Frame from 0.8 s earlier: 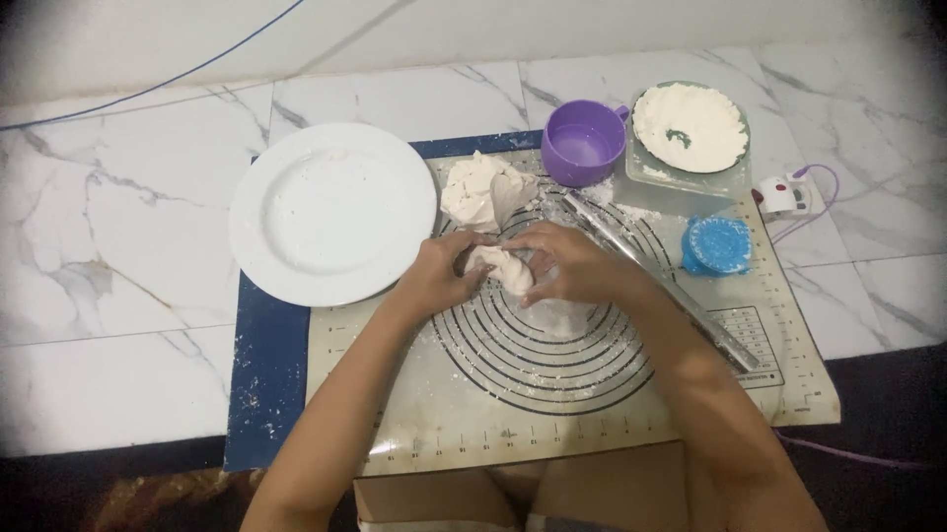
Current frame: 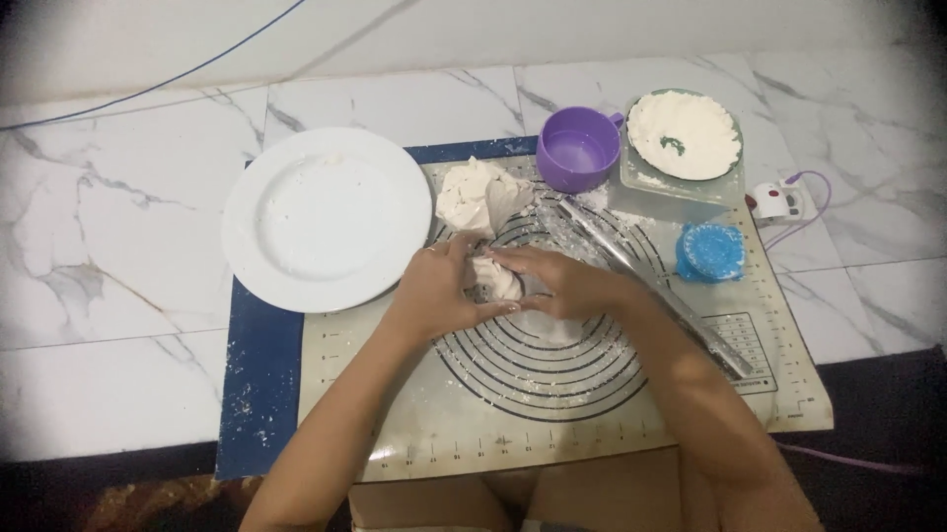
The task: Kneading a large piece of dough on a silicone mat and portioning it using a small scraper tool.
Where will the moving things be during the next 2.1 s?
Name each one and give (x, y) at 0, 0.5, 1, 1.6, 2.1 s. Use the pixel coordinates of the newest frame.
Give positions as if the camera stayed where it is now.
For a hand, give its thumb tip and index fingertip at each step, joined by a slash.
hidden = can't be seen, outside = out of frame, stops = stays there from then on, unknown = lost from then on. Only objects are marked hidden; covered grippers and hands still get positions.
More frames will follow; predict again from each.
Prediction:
small piece of white dough: (494, 278) (488, 269) (482, 263) (483, 257) (484, 250)
left hand: (515, 312)/(477, 240) (503, 304)/(485, 230) (489, 285)/(480, 240) (480, 268)/(472, 250) (480, 261)/(472, 250)
right hand: (524, 305)/(493, 252) (506, 296)/(491, 251) (494, 282)/(481, 245) (492, 271)/(483, 242) (494, 267)/(485, 241)

